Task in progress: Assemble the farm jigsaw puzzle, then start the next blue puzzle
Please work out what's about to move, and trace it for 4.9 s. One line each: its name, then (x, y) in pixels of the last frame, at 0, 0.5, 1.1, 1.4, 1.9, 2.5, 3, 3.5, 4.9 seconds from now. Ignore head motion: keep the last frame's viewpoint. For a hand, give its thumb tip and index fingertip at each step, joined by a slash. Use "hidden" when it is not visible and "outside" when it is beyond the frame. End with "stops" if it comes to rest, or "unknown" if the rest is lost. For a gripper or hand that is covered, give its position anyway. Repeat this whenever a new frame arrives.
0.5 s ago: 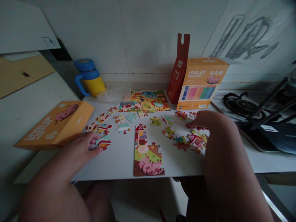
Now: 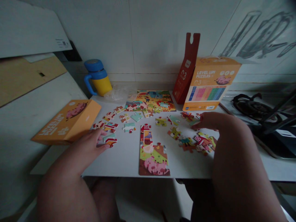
mint sky puzzle piece with roof edge: hidden (175, 106) (146, 120) stops
red and white barn puzzle piece: (111, 127) (111, 127) (111, 127) (111, 127) (111, 127) (112, 127) (109, 125) (120, 120) (153, 129)
left hand: (107, 142)/(106, 136) (140, 147)/(139, 132) (147, 156)/(148, 139) (146, 156)/(149, 140) (145, 156)/(149, 140) (114, 129)/(107, 127) (114, 129)/(106, 126) (119, 123)/(113, 122) (149, 141)/(149, 140)
right hand: (193, 127)/(200, 124) (174, 108)/(174, 108) (148, 120)/(145, 117) (147, 124)/(145, 117) (151, 120)/(148, 116) (162, 110)/(160, 110) (159, 113)/(157, 113) (165, 119)/(164, 120) (155, 128)/(157, 126)

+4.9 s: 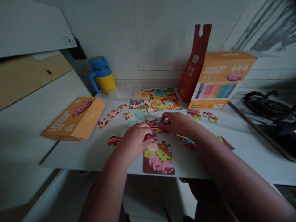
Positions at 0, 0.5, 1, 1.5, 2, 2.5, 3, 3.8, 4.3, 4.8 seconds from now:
barn roof puzzle piece: (115, 139) (115, 139) (114, 138) (114, 137) (113, 137) (151, 129) (159, 121) stops
left hand: (153, 139)/(153, 138) (152, 140)/(153, 142) (116, 141)/(116, 131) unknown
right hand: (159, 126)/(162, 124) (158, 127)/(163, 125) (162, 111)/(170, 117) (159, 115)/(167, 121) (160, 117)/(167, 122) (151, 135)/(152, 131) (162, 117)/(165, 121) (161, 118)/(162, 116) (160, 120)/(162, 116) (160, 120)/(162, 117)

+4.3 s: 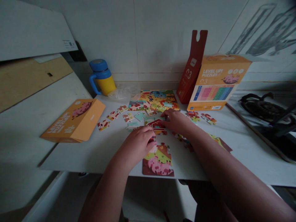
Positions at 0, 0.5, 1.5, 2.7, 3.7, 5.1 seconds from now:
plain mint puzzle piece: (140, 116) (140, 116) (140, 116) (140, 116) hidden (226, 136)
left hand: (155, 143)/(156, 139) (155, 146)/(157, 138) (129, 132)/(130, 124) (171, 190)/(170, 153) (135, 130)/(133, 126) (170, 154)/(166, 146)
right hand: (159, 121)/(162, 118) (159, 122)/(161, 119) (171, 109)/(173, 113) (172, 109)/(174, 114) (137, 120)/(143, 113) (216, 133)/(216, 135)

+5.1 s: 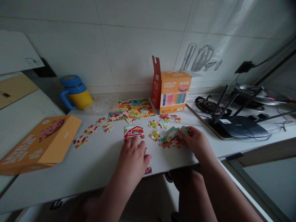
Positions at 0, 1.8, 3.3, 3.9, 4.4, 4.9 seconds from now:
mint and green puzzle piece: (163, 124) (163, 123) (133, 129) stops
left hand: (148, 155)/(145, 149) (130, 157)/(130, 151) (133, 158)/(129, 148) (134, 170)/(129, 152) (124, 181)/(130, 157) (122, 179)/(132, 159)
right hand: (179, 130)/(180, 132) (161, 128)/(168, 125) (132, 129)/(134, 126) (141, 115)/(143, 120) (143, 113)/(145, 118) (146, 109)/(148, 115)

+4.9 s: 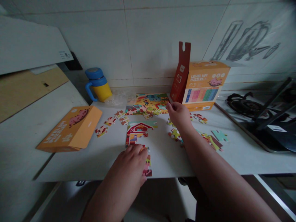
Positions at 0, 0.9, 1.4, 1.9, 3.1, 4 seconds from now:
dark red patterned puzzle piece: (187, 115) (187, 115) hidden hidden (162, 119) (162, 118)
left hand: (140, 174)/(149, 155) (139, 174)/(149, 155) (140, 175)/(149, 156) (140, 175)/(149, 155) (141, 175)/(150, 157) (156, 201)/(159, 185)
right hand: (167, 104)/(168, 111) (149, 121)/(153, 125) (181, 113)/(189, 109) unknown

